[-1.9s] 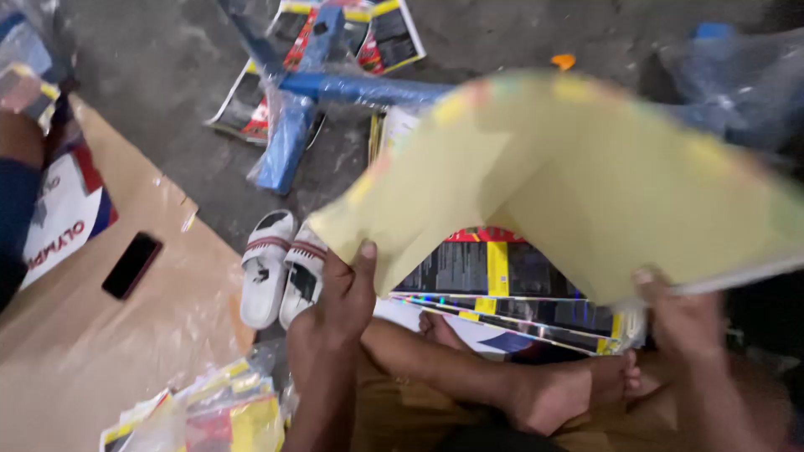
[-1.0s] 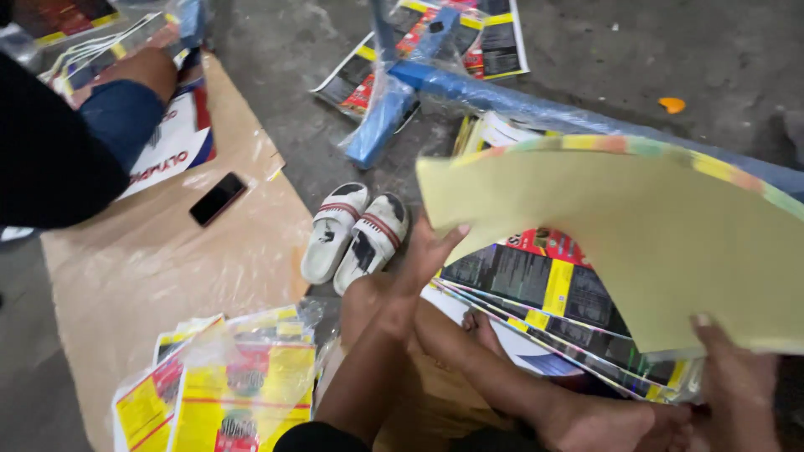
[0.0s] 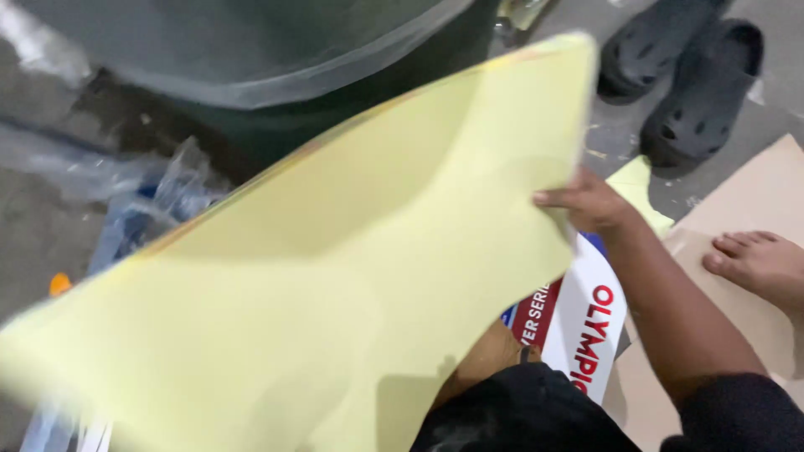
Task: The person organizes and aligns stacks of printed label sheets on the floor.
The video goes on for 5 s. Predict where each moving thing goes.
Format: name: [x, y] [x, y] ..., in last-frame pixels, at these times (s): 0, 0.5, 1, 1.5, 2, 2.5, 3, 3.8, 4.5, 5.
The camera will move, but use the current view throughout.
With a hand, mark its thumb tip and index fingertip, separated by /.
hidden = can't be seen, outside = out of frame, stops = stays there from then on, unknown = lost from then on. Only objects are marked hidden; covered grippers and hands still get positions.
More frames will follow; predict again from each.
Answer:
stack of yellow-backed label sheets: [339, 270] [598, 227] [598, 231] [602, 216] [578, 208] [582, 221] [571, 224] [474, 204] stops
stack of yellow-backed label sheets: [211, 313] [211, 313] [211, 313] [211, 313] [211, 313] [211, 313] [211, 313] [211, 313] [205, 389] [215, 397]
right hand: [536, 204]/[523, 178] [680, 287]/[677, 277] [680, 298]/[677, 297] [572, 138]/[596, 114] [502, 134]/[521, 107] [717, 310]/[710, 315] [634, 211]/[648, 197] unknown

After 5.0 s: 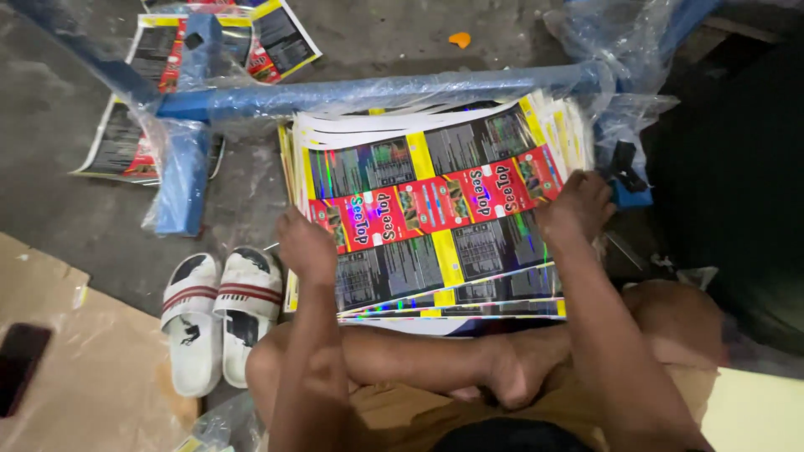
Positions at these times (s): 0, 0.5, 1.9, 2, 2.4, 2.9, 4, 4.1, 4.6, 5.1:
stack of yellow-backed label sheets: [433, 205] [426, 212] [439, 199] [445, 200] [450, 209] [440, 231] [380, 273] [384, 278] [400, 233] [440, 203]
left hand: [313, 226]/[299, 216] [317, 226]/[301, 216] [325, 212]/[321, 198] [327, 211]/[318, 197] [350, 181]/[323, 169] [373, 228]/[360, 205] [286, 315]/[272, 307] [311, 308]/[302, 307] [202, 348]/[191, 318] [279, 255]/[266, 253]
right hand: [543, 200]/[582, 174] [525, 199]/[554, 162] [535, 132]/[540, 113] [558, 131]/[554, 120] [547, 185]/[540, 179] [513, 237]/[501, 199] [459, 254]/[466, 237] [452, 267]/[448, 244] [589, 235]/[598, 181] [606, 203]/[635, 166]

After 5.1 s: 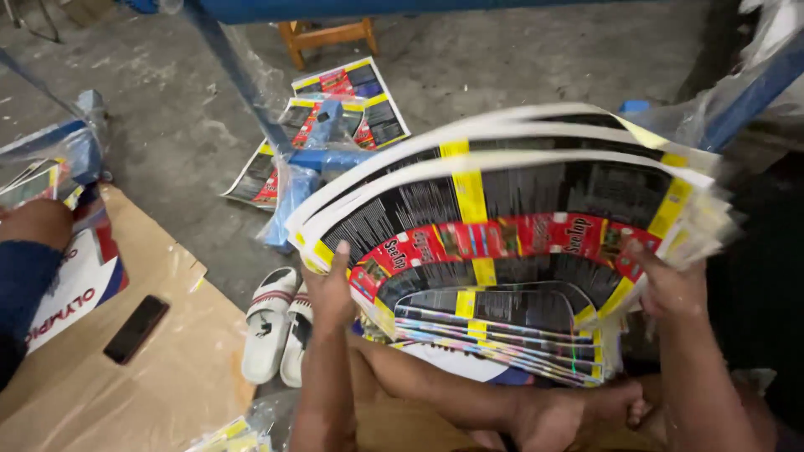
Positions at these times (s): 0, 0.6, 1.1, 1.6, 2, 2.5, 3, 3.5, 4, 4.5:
stack of yellow-backed label sheets: [484, 232] [505, 249] [492, 239] [496, 246] [496, 230] [506, 185] [435, 334] [429, 354] [438, 348] [441, 356]
left hand: [347, 249]/[335, 248] [379, 252]/[321, 171] [416, 254]/[415, 190] [398, 261]/[390, 189] [382, 232]/[371, 200] [319, 241]/[332, 211] outside/[357, 432] [298, 321]/[305, 331] [307, 323]/[308, 307] [303, 344]/[280, 319]
right hand: [634, 250]/[661, 221] [673, 271]/[688, 244] [516, 276]/[528, 183] [587, 231]/[603, 146] [602, 213]/[602, 173] [650, 264]/[635, 234] [554, 389]/[550, 349] [526, 273]/[550, 260] [507, 262]/[507, 277] [528, 289]/[532, 272]

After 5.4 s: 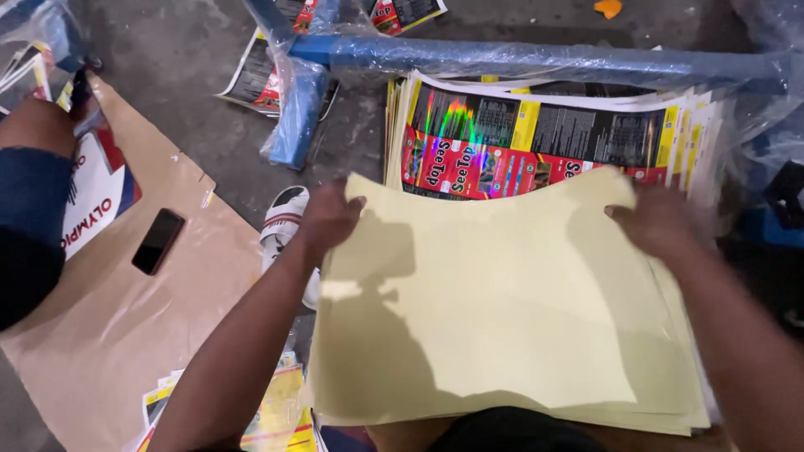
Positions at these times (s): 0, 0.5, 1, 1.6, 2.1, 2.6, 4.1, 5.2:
stack of yellow-backed label sheets: [496, 301] [487, 313] [477, 317] [593, 169] [599, 183] [594, 207] [579, 265] [544, 219]
left hand: [364, 199]/[361, 191] [359, 292]/[358, 237] [364, 314]/[358, 262] [348, 281]/[354, 272] [409, 272]/[397, 243] [407, 299]/[384, 269] [463, 280]/[423, 168] [427, 330]/[416, 309]
right hand: [610, 216]/[620, 193] [599, 297]/[587, 243] [584, 284]/[569, 236] outside [748, 280]/[771, 259] [731, 304]/[751, 273] [683, 298]/[731, 187] [656, 102]/outside

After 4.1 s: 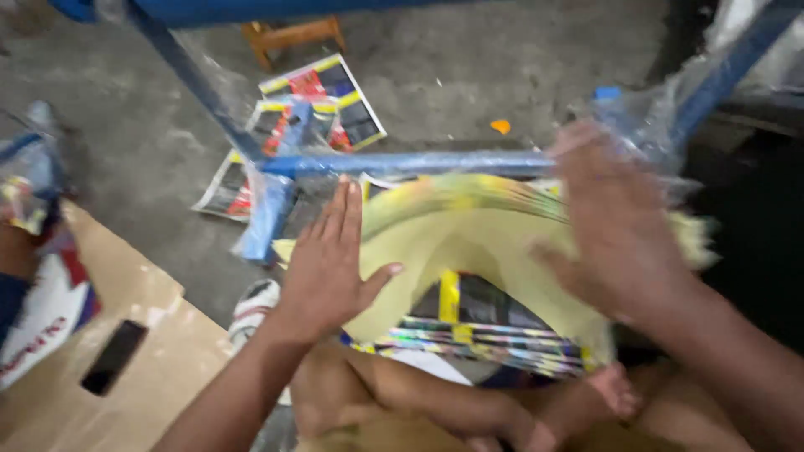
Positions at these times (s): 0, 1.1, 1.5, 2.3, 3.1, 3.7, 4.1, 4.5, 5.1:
stack of yellow-backed label sheets: [477, 239] [464, 230] [453, 292] [456, 310] [440, 273] [424, 293] [429, 291] [439, 290] [419, 281]
left hand: [403, 269]/[361, 187] [386, 334]/[376, 320] [389, 346]/[391, 338] [405, 411]/[386, 379] [435, 381]/[399, 336] [386, 390]/[372, 355] [383, 381]/[371, 345] [383, 379]/[377, 351] [418, 385]/[383, 334]
right hand: [551, 252]/[545, 168] [507, 135]/[516, 71] [538, 309]/[542, 321] [559, 379]/[563, 350] [540, 344]/[548, 311] [486, 291]/[526, 295] [496, 291]/[531, 291] [515, 290]/[535, 307] [472, 314]/[491, 265]

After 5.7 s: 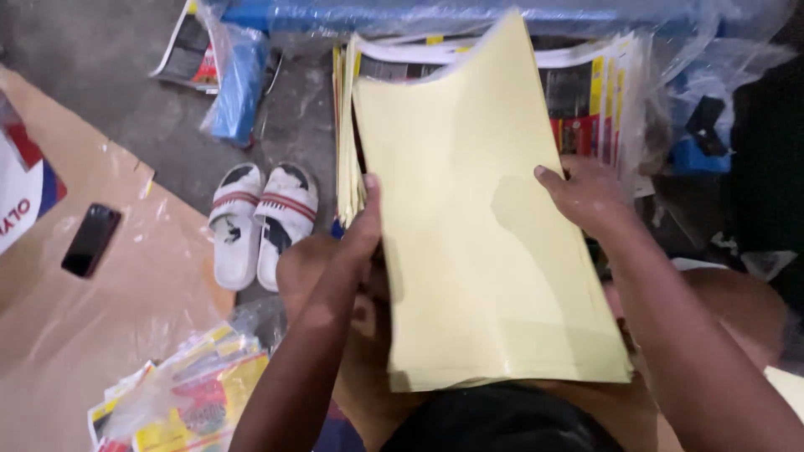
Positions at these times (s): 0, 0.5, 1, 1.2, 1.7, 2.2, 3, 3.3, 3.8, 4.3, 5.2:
stack of yellow-backed label sheets: [477, 220] [458, 246] [555, 157] [527, 111] [578, 54] [585, 73] [546, 118] [570, 112] [640, 88] [485, 187] [438, 164]
left hand: [373, 177]/[404, 197] [414, 199]/[402, 198] [445, 170]/[442, 148] [449, 214]/[435, 185] [442, 217]/[413, 179] [419, 174]/[364, 137] [391, 195]/[352, 164] [396, 203]/[340, 173] [330, 199]/[235, 170] [352, 205]/[368, 179] [383, 148]/[370, 141]
right hand: [536, 172]/[547, 168] [487, 192]/[494, 193] [711, 141]/[685, 158] [710, 178]/[740, 138] [640, 202]/[643, 174] [633, 207]/[663, 156] [649, 172]/[673, 129] [649, 178]/[670, 143] [671, 231]/[671, 200] [720, 186]/[644, 163] [509, 189]/[514, 181]

